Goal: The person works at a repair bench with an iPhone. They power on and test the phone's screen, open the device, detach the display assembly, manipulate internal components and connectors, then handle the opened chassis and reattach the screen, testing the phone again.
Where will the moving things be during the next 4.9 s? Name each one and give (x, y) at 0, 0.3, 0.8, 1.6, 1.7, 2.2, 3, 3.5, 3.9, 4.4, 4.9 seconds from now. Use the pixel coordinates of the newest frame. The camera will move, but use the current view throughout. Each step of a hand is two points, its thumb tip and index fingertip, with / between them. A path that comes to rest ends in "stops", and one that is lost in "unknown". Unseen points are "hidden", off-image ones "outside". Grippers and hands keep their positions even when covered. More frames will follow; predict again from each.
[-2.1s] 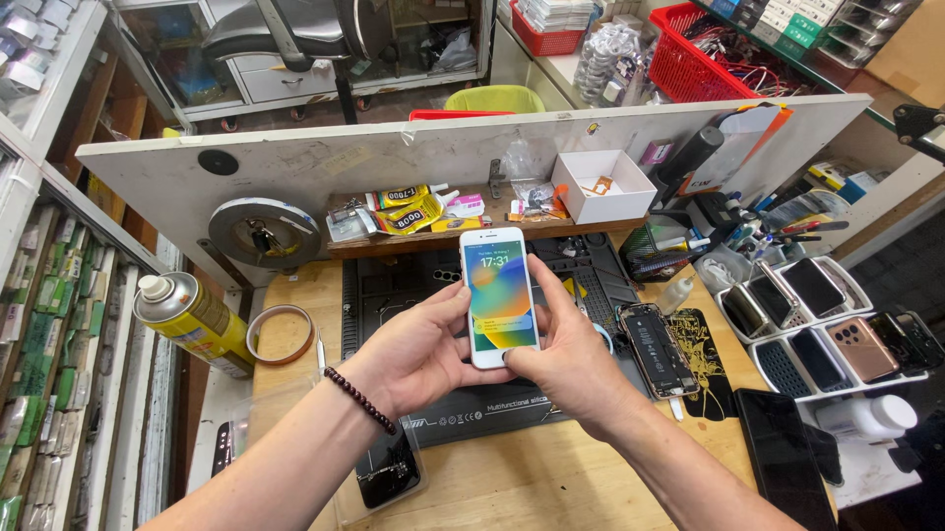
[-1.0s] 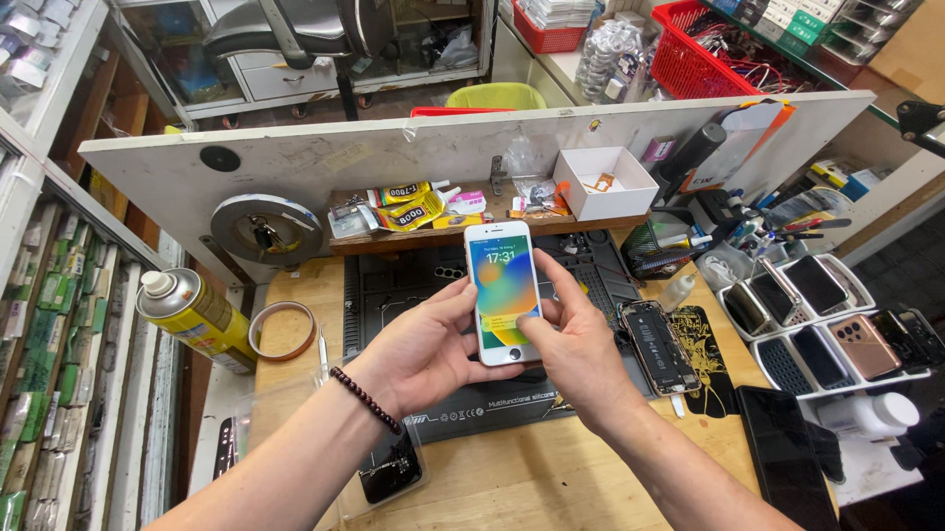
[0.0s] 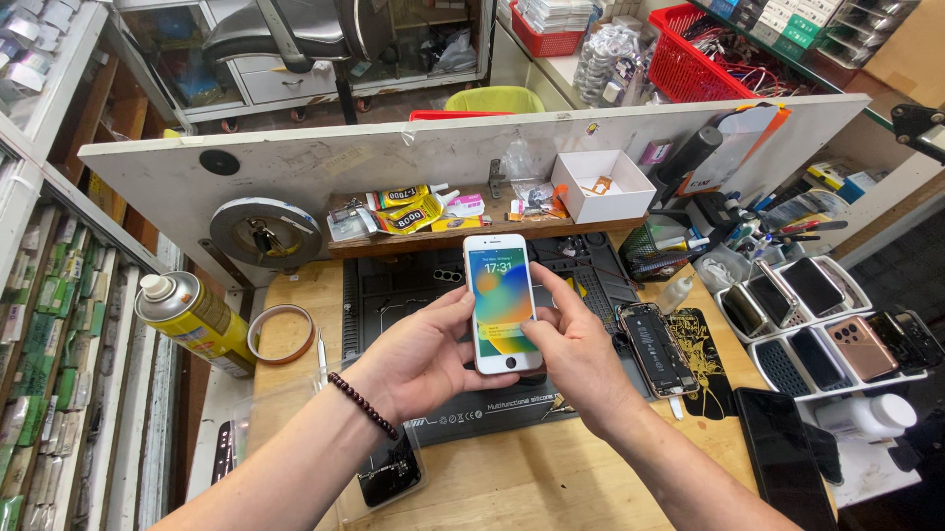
white iPhone: (502, 302) (497, 304) (516, 306) (528, 333) (528, 338) (531, 304) (452, 489) (441, 505) (460, 469) (496, 481) (505, 465)
left hand: (469, 290)/(498, 282) (462, 291)/(493, 286) (477, 285)/(515, 293) (499, 313)/(526, 316) (500, 322)/(522, 321) (508, 292)/(523, 296) (400, 473)/(446, 459) (378, 476)/(457, 475) (411, 444)/(476, 449) (450, 452)/(510, 464) (465, 438)/(523, 450)
right hand: (525, 325)/(527, 267) (521, 327)/(523, 268) (543, 319)/(537, 276) (537, 355)/(541, 302) (532, 365)/(538, 305) (532, 332)/(537, 278) (488, 529)/(479, 423) outside/(472, 441) (494, 497)/(489, 411) (517, 508)/(519, 429) (527, 498)/(526, 420)

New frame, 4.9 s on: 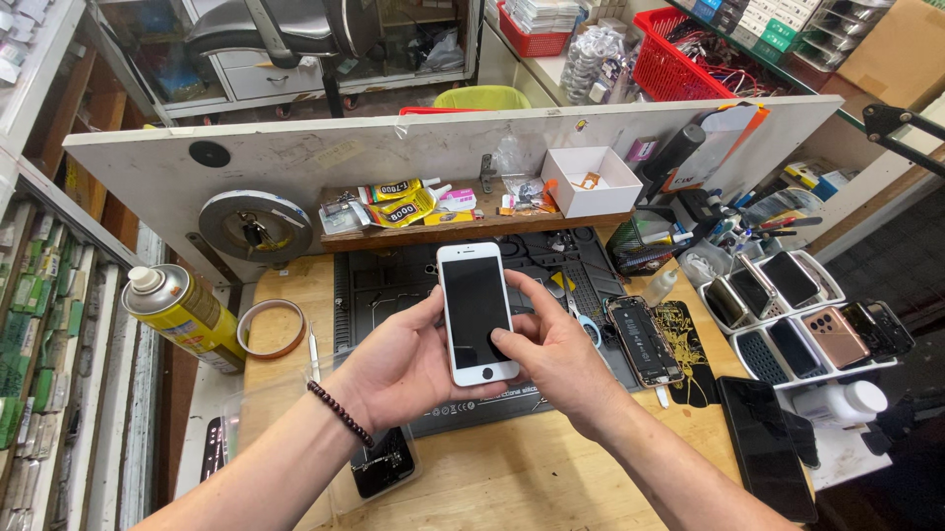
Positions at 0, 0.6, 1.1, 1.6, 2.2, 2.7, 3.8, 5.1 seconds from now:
white iPhone: (477, 313) (467, 293) (458, 283) (452, 279) (449, 283) (436, 276) (438, 261) (446, 274)
left hand: (440, 284)/(494, 301) (432, 264)/(487, 278) (423, 255)/(478, 270) (416, 252)/(470, 265) (416, 252)/(463, 271) (400, 248)/(447, 262) (398, 227)/(443, 238) (412, 239)/(460, 266)
right hand: (497, 337)/(498, 279) (482, 347)/(494, 256) (474, 338)/(484, 249) (465, 328)/(478, 243) (486, 258)/(494, 221) (450, 285)/(455, 245) (470, 258)/(463, 232) (456, 280)/(468, 250)

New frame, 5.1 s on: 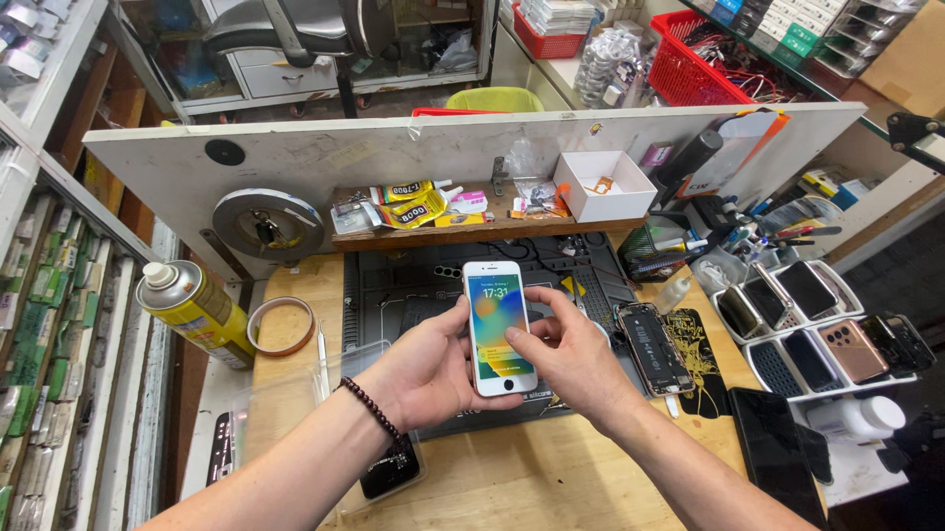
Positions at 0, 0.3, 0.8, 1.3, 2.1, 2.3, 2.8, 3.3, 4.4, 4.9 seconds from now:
white iPhone: (499, 327) (488, 320) (451, 319) (453, 314) (477, 303) (476, 308) (479, 309) (485, 301) stops
left hand: (465, 292)/(512, 317) (459, 299)/(500, 313) (304, 305)/(315, 306) (321, 340)/(325, 334) (443, 317)/(453, 275) (450, 290)/(455, 283) (452, 279)/(454, 285) (458, 266)/(463, 280) stops
right hand: (511, 336)/(519, 300) (469, 361)/(506, 289) (470, 356)/(474, 288) (475, 349)/(468, 280) (498, 316)/(495, 282) (505, 293)/(516, 265) (516, 331)/(525, 318) (511, 302)/(508, 278) (502, 299)/(488, 285) (508, 293)/(506, 277)

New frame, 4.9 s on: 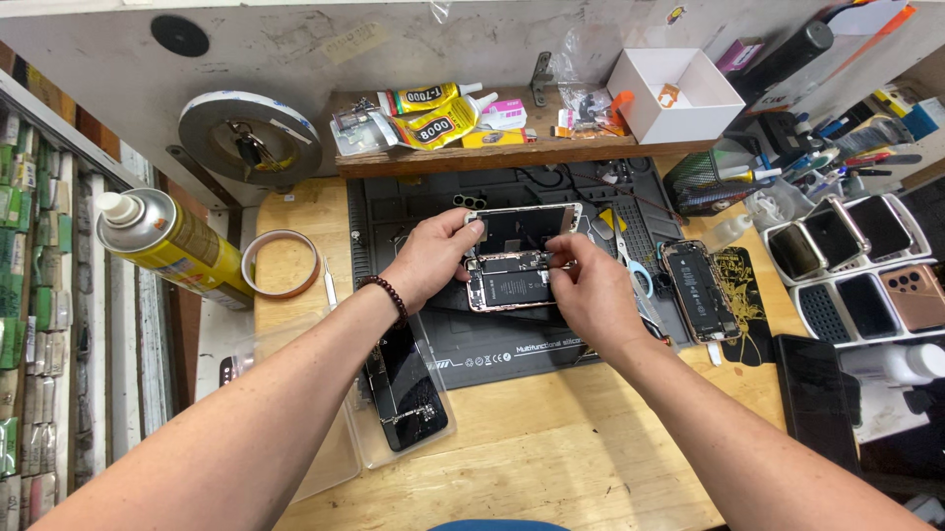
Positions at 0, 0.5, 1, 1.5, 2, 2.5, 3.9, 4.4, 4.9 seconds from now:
right hand: (553, 268)/(551, 243) (542, 273)/(525, 243) (541, 266)/(519, 245) (568, 255)/(569, 239) (566, 253)/(565, 239) (570, 250)/(567, 239) (574, 256)/(573, 247) (577, 267)/(573, 259) (552, 253)/(543, 238)

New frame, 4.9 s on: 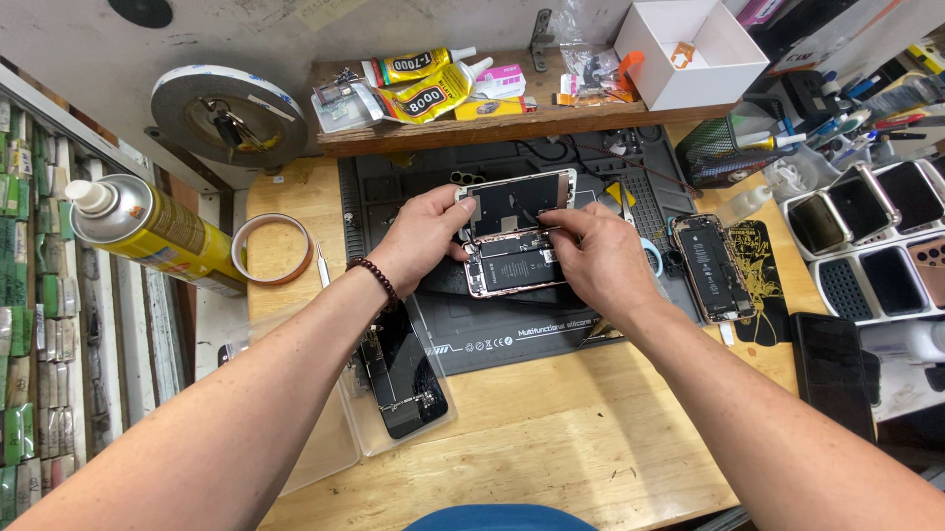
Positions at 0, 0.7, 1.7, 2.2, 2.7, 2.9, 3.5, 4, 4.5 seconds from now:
white iPhone: (514, 246) (513, 244) (509, 241) (506, 241) (504, 239) (504, 240) (501, 239) stops
left hand: (473, 202)/(482, 217) (471, 201)/(478, 215) (472, 204)/(484, 209) (468, 200)/(481, 209) (466, 200)/(478, 208) (463, 201)/(477, 203) (465, 197)/(479, 200) stops
right hand: (554, 233)/(545, 217) (552, 235)/(547, 227) (563, 255)/(540, 230) (561, 260)/(537, 229) (557, 261)/(537, 230) (556, 262)/(535, 228) (550, 258)/(541, 229) stops

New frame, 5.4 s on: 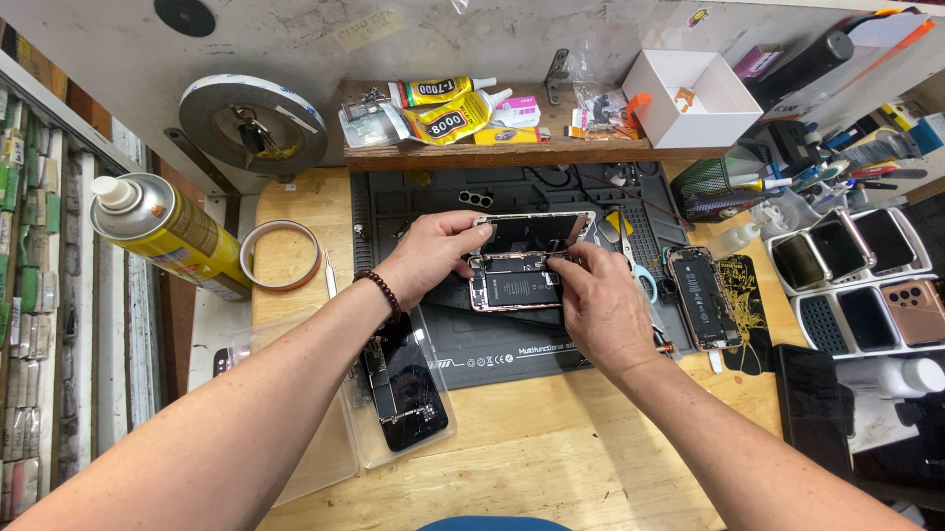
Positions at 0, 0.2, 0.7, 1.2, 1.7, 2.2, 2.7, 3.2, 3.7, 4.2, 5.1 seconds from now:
right hand: (564, 284)/(553, 261) (566, 289)/(553, 260) (567, 290)/(552, 259) (567, 287)/(549, 255) (565, 283)/(547, 255) (565, 279)/(550, 260) (567, 283)/(556, 261) (555, 279)/(551, 261) (584, 263)/(575, 257) (573, 271)/(561, 250) (578, 281)/(554, 266)

